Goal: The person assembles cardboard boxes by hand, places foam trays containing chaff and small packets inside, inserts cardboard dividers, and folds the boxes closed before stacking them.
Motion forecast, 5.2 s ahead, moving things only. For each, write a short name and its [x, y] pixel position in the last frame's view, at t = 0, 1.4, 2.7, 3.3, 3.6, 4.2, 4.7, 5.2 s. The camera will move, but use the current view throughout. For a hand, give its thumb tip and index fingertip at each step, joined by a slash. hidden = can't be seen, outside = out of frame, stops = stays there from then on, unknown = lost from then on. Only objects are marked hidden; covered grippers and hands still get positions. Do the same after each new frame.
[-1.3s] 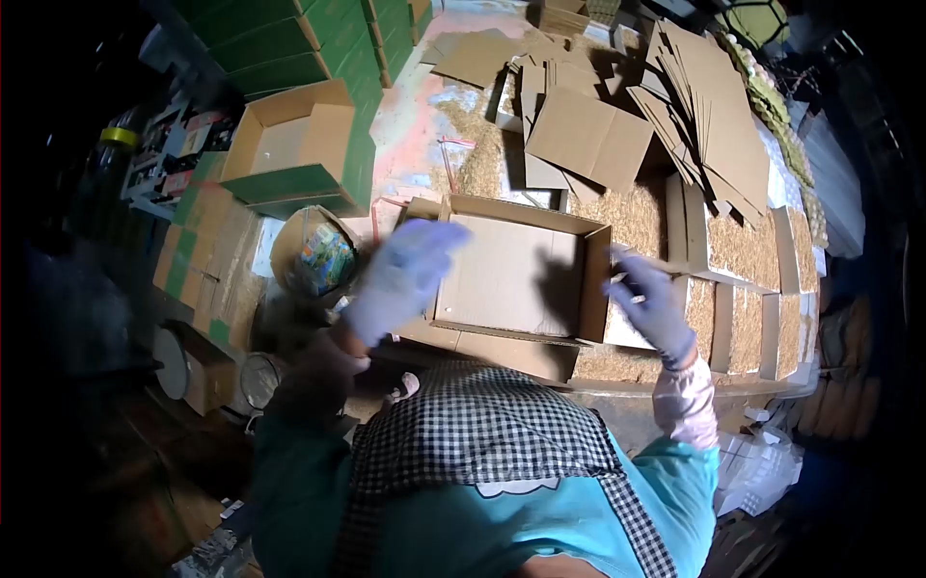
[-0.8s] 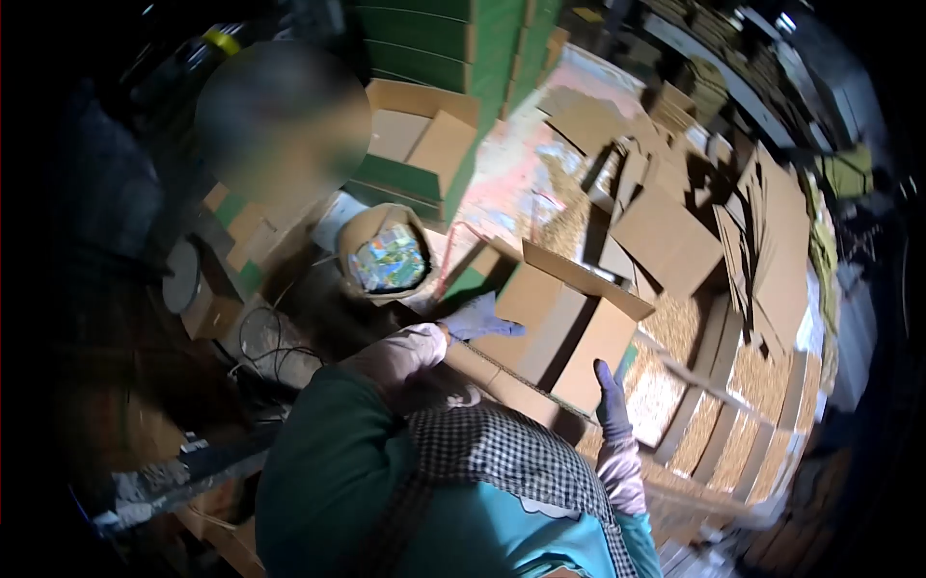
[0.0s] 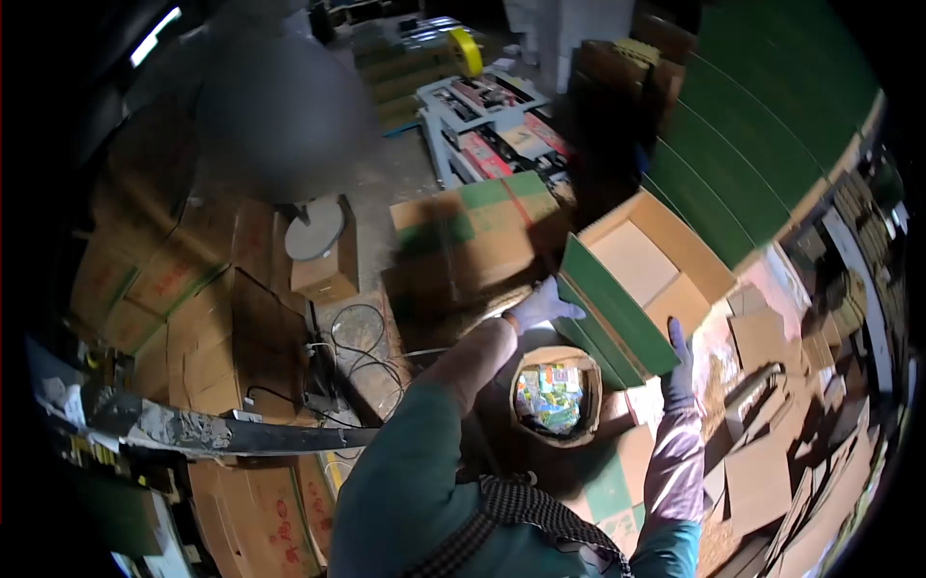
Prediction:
green and brown cardboard box: [615, 491] [622, 513] [643, 539] [699, 565] [652, 561] [639, 535] [629, 520] [637, 549]
foam tray of chaff: outside outside outside outside outside outside [665, 577] [632, 541]
left hand: [584, 317]/[582, 274] [545, 498]/[584, 453] [636, 545]/[658, 537] [663, 516]/[684, 498] [636, 500]/[648, 482] [636, 478]/[653, 453] [662, 475]/[679, 459] [624, 455]/[631, 443]
right hand: [671, 332]/[674, 317] outside outside outside [590, 556]/[612, 532] outside outside [656, 569]/[689, 552]

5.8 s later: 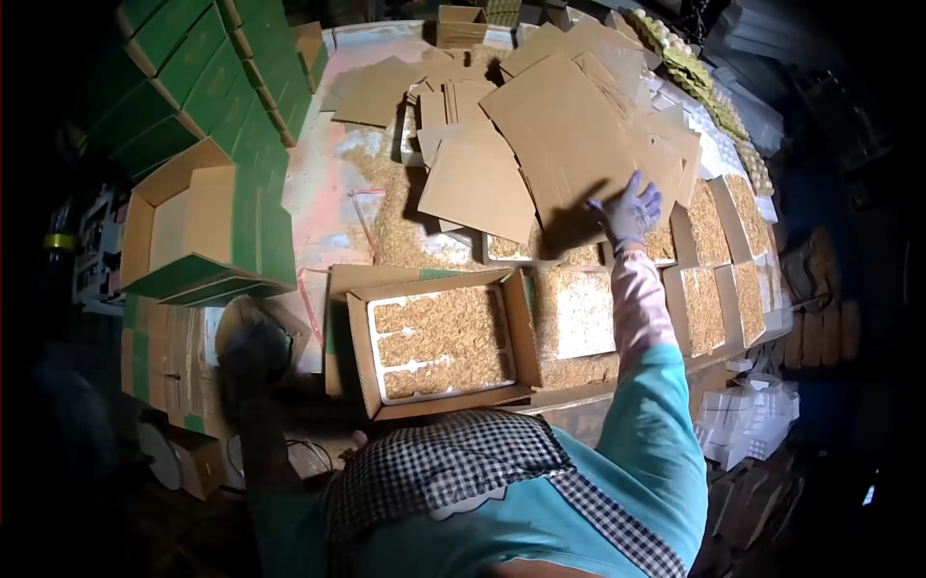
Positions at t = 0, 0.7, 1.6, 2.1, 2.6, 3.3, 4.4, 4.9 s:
green and brown cardboard box: [441, 344] [441, 344] [441, 344] [397, 342] [156, 201] stops
green and brown cardboard box: [344, 325] [344, 325] [344, 325] [344, 325] [344, 325] [422, 327] [442, 296] [434, 333]
cardboard divider sheet: [564, 144] [562, 262] [424, 354] hidden hidden hidden hidden hidden
left hand: [281, 308]/[277, 296] [355, 341]/[338, 310] [356, 355]/[338, 313] [374, 346]/[362, 306] [171, 284]/[160, 267] [360, 381]/[360, 354] [363, 298]/[345, 245] [429, 349]/[431, 303]
right hand: [592, 202]/[643, 172] [625, 310]/[636, 289] [510, 324]/[520, 284] [463, 336]/[485, 296] [214, 166]/[222, 161] [494, 374]/[538, 323] [524, 248]/[533, 226] [569, 317]/[599, 286]

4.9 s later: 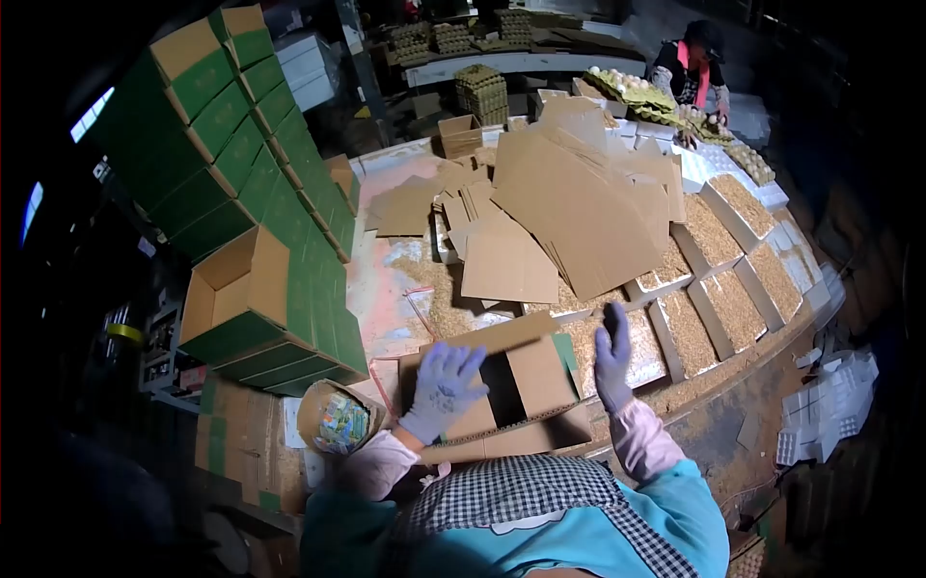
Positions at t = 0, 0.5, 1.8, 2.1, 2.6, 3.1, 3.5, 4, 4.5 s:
foam tray of chaff: [732, 309] [732, 309] [731, 310] [733, 308] [577, 331] [473, 381] [495, 390] stops
small colorful packet: hidden hidden hidden hidden hidden hidden hidden [393, 369] [511, 385]
left hand: [484, 390]/[479, 349] [418, 380]/[393, 340] [407, 391]/[393, 370] [411, 392]/[399, 369] [433, 344]/[430, 334] [419, 363]/[409, 348] [340, 413]/[341, 419] [381, 373]/[382, 370] [478, 377]/[476, 372]
right hand: [591, 335]/[610, 306] [537, 377]/[528, 367] [752, 334]/[746, 341] [746, 331]/[751, 337] [648, 333]/[647, 312] [523, 366]/[530, 331] [545, 371]/[536, 347] [517, 286]/[505, 269] [567, 298]/[556, 280]

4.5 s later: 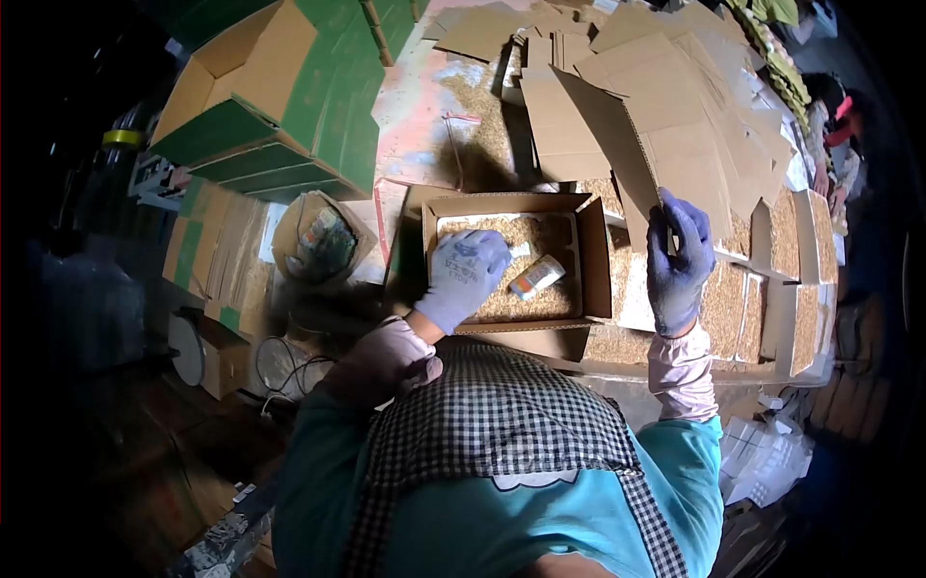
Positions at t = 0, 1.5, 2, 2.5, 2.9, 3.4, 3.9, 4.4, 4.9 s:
green and brown cardboard box: [518, 263] outside [203, 65] [214, 59] stops
green and brown cardboard box: [411, 257] [411, 257] [411, 257] [491, 268] [506, 247] [489, 236] [515, 259] [509, 266] [496, 259]
left hand: [502, 252]/[502, 244] [180, 140]/[155, 143] [187, 148]/[177, 139] [415, 321]/[399, 270] [386, 282]/[383, 237] [353, 224]/[348, 186] [505, 237]/[510, 163] [494, 271]/[507, 225] [409, 242]/[412, 204]
right hand: [659, 218]/[663, 192] [521, 32]/[498, 32] [324, 43]/[319, 26] [542, 357]/[594, 310] [591, 331]/[638, 277] [620, 305]/[643, 225] [555, 244]/[611, 202] [588, 258]/[612, 234] [433, 339]/[424, 299]

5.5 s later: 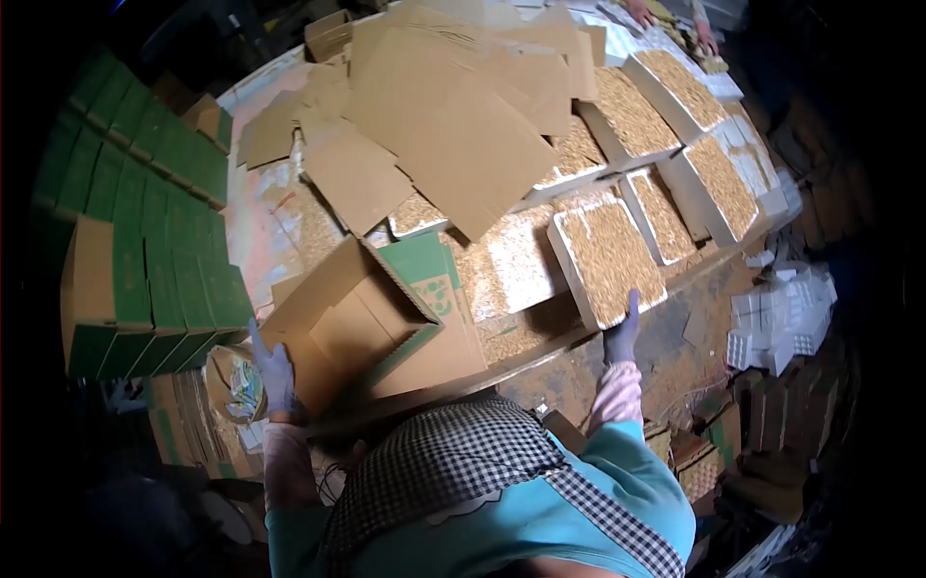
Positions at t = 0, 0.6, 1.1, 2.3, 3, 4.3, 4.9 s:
green and brown cardboard box: [347, 329] [328, 335] [383, 320] [383, 320] [383, 320] [54, 282] [61, 287]
green and brown cardboard box: [434, 318] [434, 318] [434, 318] [434, 318] [434, 318] [434, 318] [343, 331]
foam tray of chaff: [608, 262] [342, 327] [348, 332] [351, 334] hidden hidden hidden
cardboard divider sheet: hidden hidden hidden [510, 137] [368, 328] hidden hidden
left hand: [276, 346]/[252, 317] [277, 311]/[266, 290] [247, 346]/[242, 338] [328, 352]/[330, 340] [348, 338]/[345, 305] [91, 348]/[88, 343] [331, 404]/[291, 362]
right hand: [635, 293]/[622, 284] [380, 312]/[405, 250] [370, 309]/[378, 285] [574, 144]/[575, 150] [428, 328]/[410, 282] [61, 231]/[72, 200] [450, 356]/[447, 294]

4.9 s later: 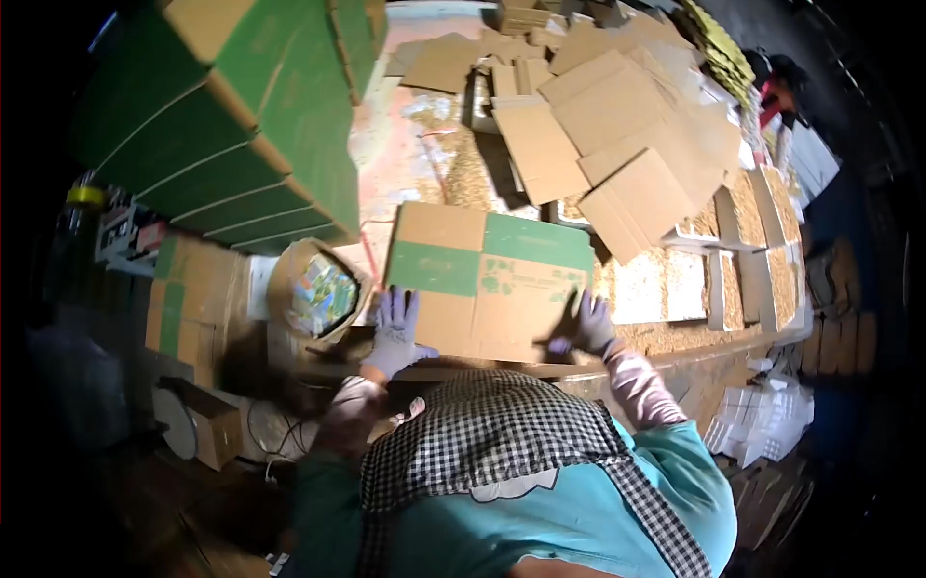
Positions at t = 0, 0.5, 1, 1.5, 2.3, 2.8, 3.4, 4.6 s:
green and brown cardboard box: [489, 282] [535, 278] [517, 251] [519, 275] [469, 279] [453, 285] [446, 292] [446, 294]
pile of cardboard sheets: [644, 113] [644, 113] [644, 113] [644, 113] [644, 113] [625, 95] [692, 98] [676, 102]
left hand: [429, 351]/[411, 291] [422, 301]/[392, 277] [505, 312]/[519, 252] [498, 267]/[504, 236] [404, 275]/[376, 251] [404, 287]/[375, 267] [397, 302]/[370, 280] [388, 310]/[369, 287]
right hand: [557, 342]/[582, 287] [607, 333]/[641, 289] [552, 255]/[595, 196] [584, 282]/[607, 239] [591, 225]/[626, 183] [644, 146]/[688, 147] [748, 119]/[757, 120] [604, 227]/[605, 217]

